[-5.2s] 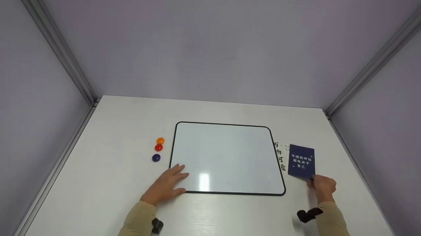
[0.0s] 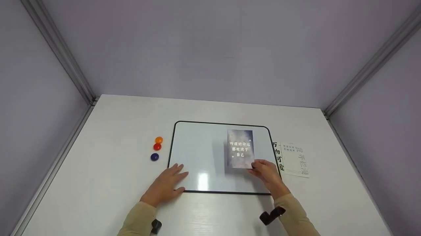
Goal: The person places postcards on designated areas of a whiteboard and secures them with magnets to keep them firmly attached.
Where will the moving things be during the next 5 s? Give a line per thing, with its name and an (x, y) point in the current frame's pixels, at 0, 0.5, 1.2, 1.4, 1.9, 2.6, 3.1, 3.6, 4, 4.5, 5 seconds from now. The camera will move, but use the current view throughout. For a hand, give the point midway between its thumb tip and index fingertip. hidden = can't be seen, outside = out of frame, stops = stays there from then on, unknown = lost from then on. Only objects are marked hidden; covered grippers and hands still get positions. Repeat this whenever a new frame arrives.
dark blue postcard with white lettering: hidden (235, 149) (231, 149) (229, 149) (225, 150) (219, 152) (216, 153) (211, 157) (208, 160) (206, 162) (204, 163)

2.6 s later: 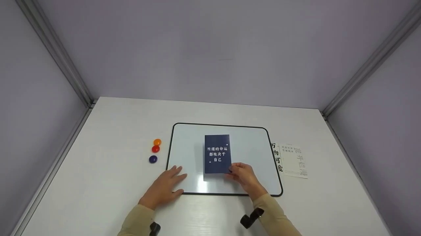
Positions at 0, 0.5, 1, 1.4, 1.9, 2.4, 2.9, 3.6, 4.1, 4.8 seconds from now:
dark blue postcard with white lettering: (218, 154) (214, 155) (210, 159) (206, 161) (205, 164) (203, 165) stops
right hand: (230, 166) (226, 167) (222, 171) (219, 173) (217, 173) (216, 175) (213, 177) (212, 178) (212, 177) (209, 179)

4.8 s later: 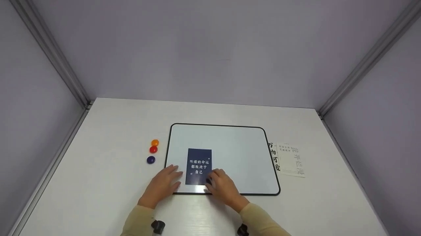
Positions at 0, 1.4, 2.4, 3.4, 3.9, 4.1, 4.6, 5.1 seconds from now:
dark blue postcard with white lettering: (199, 167) (199, 166) hidden (187, 167) stops
left hand: (182, 176) (166, 171) (154, 165) (150, 162) stops
right hand: (208, 179) (197, 186) unknown

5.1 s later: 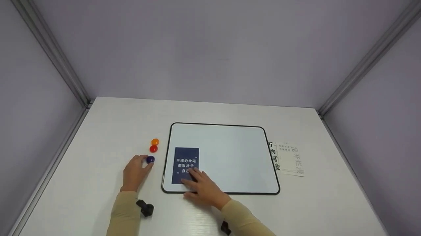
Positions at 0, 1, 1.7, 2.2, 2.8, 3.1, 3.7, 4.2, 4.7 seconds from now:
round dark blue magnet: (150, 159) (158, 153) (167, 151) (174, 151) (179, 150) (180, 149) (183, 148) (185, 147) (186, 147)
left hand: (151, 159) (159, 154) (168, 151) (175, 150) (180, 149) (182, 149) (184, 147) (186, 145) (187, 145)

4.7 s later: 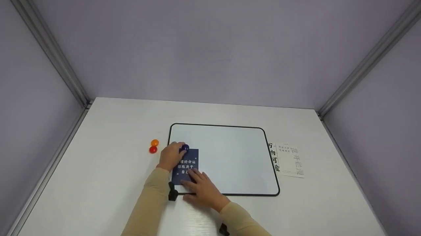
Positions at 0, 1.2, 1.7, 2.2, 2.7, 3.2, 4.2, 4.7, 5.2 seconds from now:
left hand: (187, 146) (188, 147) (187, 146) (185, 149) (183, 153) (182, 159) (181, 171) (184, 179) (185, 181)
right hand: (183, 187) (183, 187) (183, 187) (184, 188) (186, 187) (189, 188) (203, 186) (208, 186) (214, 186)

